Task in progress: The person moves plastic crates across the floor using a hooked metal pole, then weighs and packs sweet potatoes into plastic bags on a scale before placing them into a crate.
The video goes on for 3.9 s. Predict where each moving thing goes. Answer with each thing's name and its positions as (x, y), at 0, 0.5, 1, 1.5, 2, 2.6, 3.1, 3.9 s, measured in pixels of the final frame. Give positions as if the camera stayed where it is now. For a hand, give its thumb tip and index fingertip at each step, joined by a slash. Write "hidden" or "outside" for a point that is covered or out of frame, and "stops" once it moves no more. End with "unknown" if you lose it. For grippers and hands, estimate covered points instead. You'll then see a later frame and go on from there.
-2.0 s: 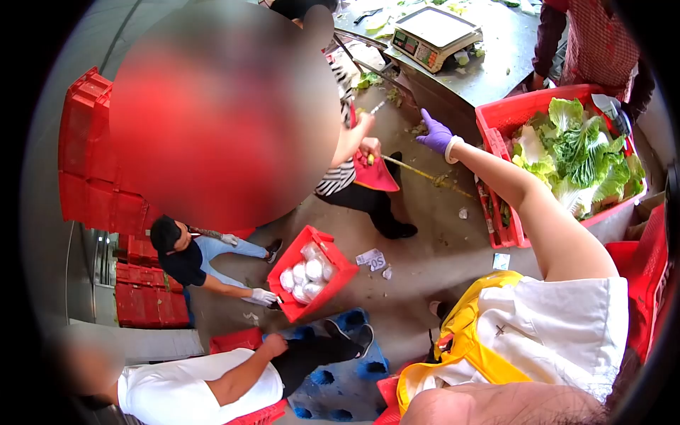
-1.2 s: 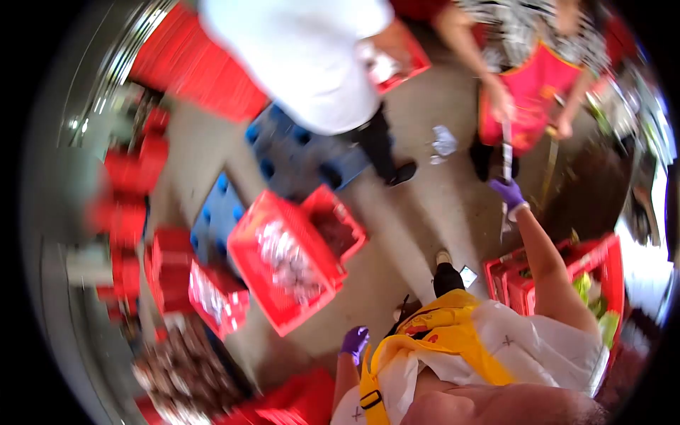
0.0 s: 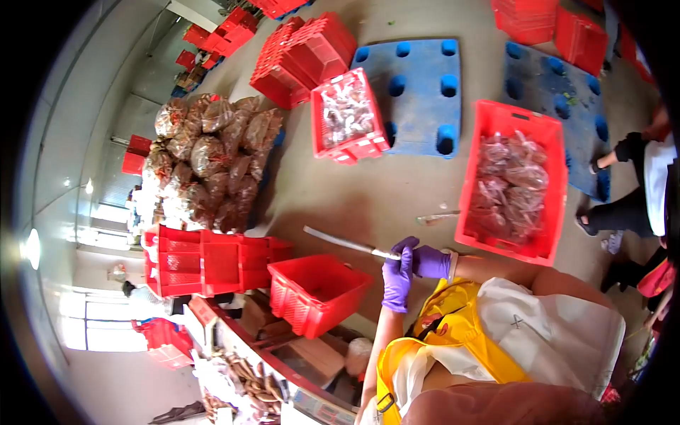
long metal pole: (367, 249) (277, 227) (240, 143) (221, 113) (240, 72) (247, 60) (246, 52) (264, 43)
left hand: (407, 249)/(410, 241) (276, 218)/(291, 216) (241, 143)/(246, 140) (223, 111)/(228, 109) (244, 73)/(246, 70) (252, 62)/(253, 59) (256, 58)/(254, 57) (263, 66)/(263, 75)
right hand: (404, 267)/(406, 266) (342, 218)/(339, 213) (283, 139)/(287, 140) (249, 110)/(256, 110) (239, 68)/(240, 66) (239, 57)/(237, 55) (235, 47)/(237, 43) (264, 26)/(266, 24)

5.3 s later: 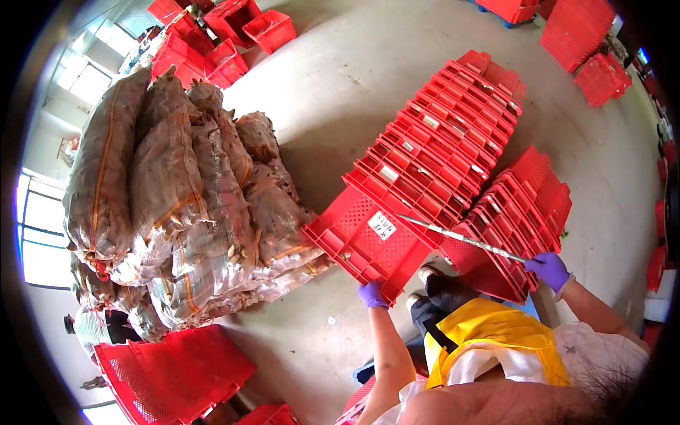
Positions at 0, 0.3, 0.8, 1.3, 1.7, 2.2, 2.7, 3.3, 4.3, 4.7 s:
long metal pole: (465, 239) (460, 231) (454, 252) (441, 242) (449, 240) (463, 263) (456, 256) (455, 258) (486, 227) (493, 219)
red plastic crate with white label: (372, 236) (377, 238) (380, 234) (388, 241) (384, 240) (384, 242) (377, 248) (380, 247) (389, 285) (371, 329)
left hand: (375, 281)/(370, 273) (380, 279)/(374, 271) (388, 283)/(384, 274) (396, 282)/(389, 274) (390, 281)/(387, 274) (401, 286)/(391, 278) (384, 290)/(382, 285) (389, 293)/(382, 284) (411, 329)/(404, 326) (377, 385)/(381, 381)
right hand: (528, 265)/(528, 270) (519, 264)/(519, 271) (515, 289)/(513, 295) (506, 268)/(507, 275) (513, 258)/(513, 265) (527, 285)/(527, 291) (516, 284)/(517, 290) (516, 290)/(515, 296) (548, 224)/(548, 228) (549, 234)/(548, 241)

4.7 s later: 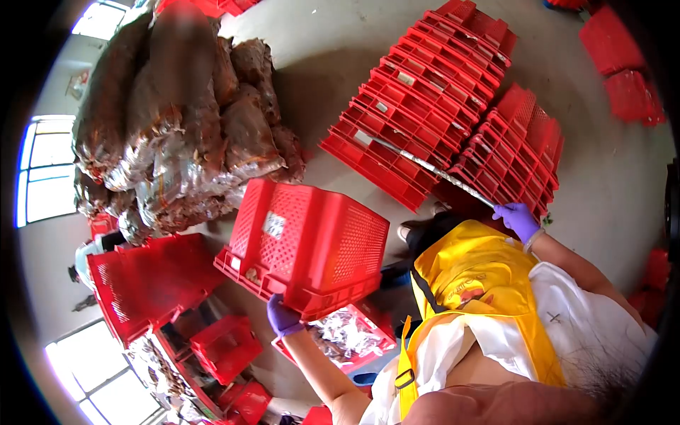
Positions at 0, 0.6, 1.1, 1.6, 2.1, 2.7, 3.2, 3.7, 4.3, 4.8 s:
long metal pole: (436, 170) (547, 95) (607, 87) (450, 178) (352, 197) (320, 201) (327, 206) (338, 160) (351, 150) (367, 207)
red plastic crate with white label: (303, 246) (266, 142) (428, 65) (453, 69) stops
left hand: (280, 295)/(285, 293) outside/(349, 405) (536, 154)/(534, 148) (498, 189)/(512, 171) (366, 181)/(378, 171) (319, 193)/(323, 189) (332, 193)/(334, 197) (351, 139)/(364, 142) (384, 164)/(371, 163) (378, 187)/(382, 195)
right hand: (497, 208)/(495, 215) (569, 191)/(559, 194) (610, 232)/(605, 234) (552, 219)/(548, 203) (369, 222)/(364, 209) (341, 223)/(330, 212) (335, 224)/(319, 215) (335, 152)/(340, 144) (369, 115)/(376, 98) (383, 233)/(381, 224)

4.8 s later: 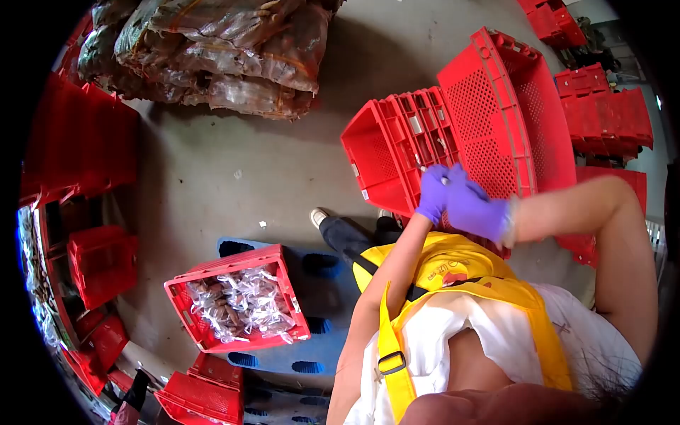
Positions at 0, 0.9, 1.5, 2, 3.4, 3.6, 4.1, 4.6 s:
long metal pole: (443, 181) (414, 189) (438, 164) (475, 150) hidden hidden hidden hidden
red plastic crate: (374, 159) (374, 159) (374, 159) (374, 159) (349, 168) (321, 168) (206, 178) (91, 208)
left hand: (458, 170)/(453, 179) (417, 200)/(416, 213) (450, 155)/(445, 165) (505, 149)/(493, 149) (327, 195)/(326, 192) (306, 201)/(308, 199) (205, 224)/(197, 215) (62, 228)/(65, 226)
right hand: (461, 210)/(461, 202) (420, 206)/(421, 206) (448, 175)/(455, 169) (525, 146)/(529, 148) (579, 176)/(575, 170) (554, 118)/(548, 110) (318, 131)/(321, 105) (120, 129)/(128, 147)

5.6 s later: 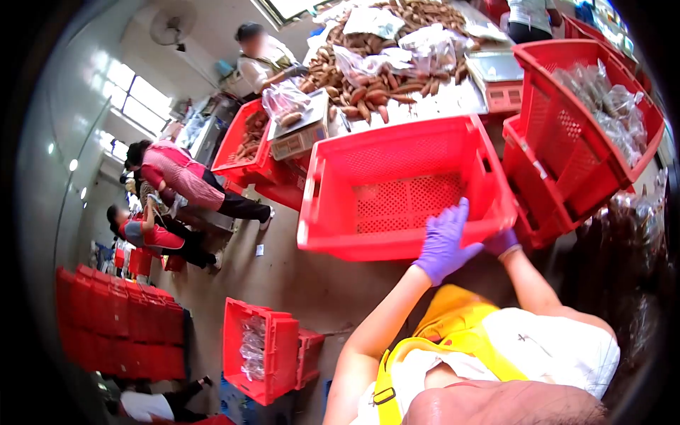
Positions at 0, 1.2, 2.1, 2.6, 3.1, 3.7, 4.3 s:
red plastic crate: (404, 189) (400, 184) (428, 180) stops
clear plastic bag of sweet potatoes: (287, 104) (287, 104) (287, 104) (275, 98) (271, 103) (251, 95) (276, 104)
pale tan sweet potato: (290, 118) (290, 118) (290, 118) (273, 106) (284, 107) (239, 140) (230, 124)
left hand: (473, 244)/(458, 200) (276, 167)/(283, 168) (267, 99)/(260, 92) (256, 97)/(263, 95) (256, 109)/(255, 104) (233, 138)/(242, 137) (264, 110)/(265, 110)
right hand: (504, 215)/(490, 207) (371, 113)/(378, 96) (265, 93)/(261, 76) (269, 99)/(267, 98) (273, 107)/(279, 102) (255, 97)/(257, 83) (284, 113)/(285, 112)

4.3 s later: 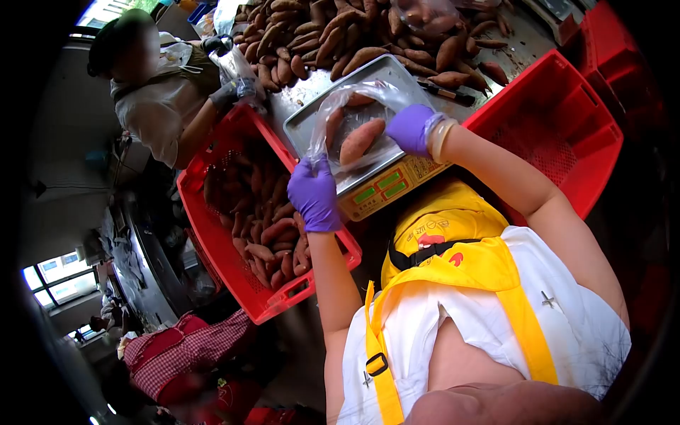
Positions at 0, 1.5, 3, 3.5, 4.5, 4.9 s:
clear plastic bag of sweet potatoes: (356, 125) (366, 107) (370, 120) (360, 80) (367, 114) (361, 119)
plump reddish sweet potato: (361, 141) (383, 114) hidden hidden hidden hidden
left hand: (325, 158)/(319, 155) (292, 142)/(311, 118) (318, 164)/(328, 146) (287, 137)/(302, 122) (306, 162)/(307, 146) (286, 181)/(282, 165)
right hand: (397, 136)/(388, 133) (392, 108)/(379, 95) (282, 109)/(271, 97) (324, 60)/(325, 49) (395, 110)/(382, 98) (404, 125)/(396, 111)

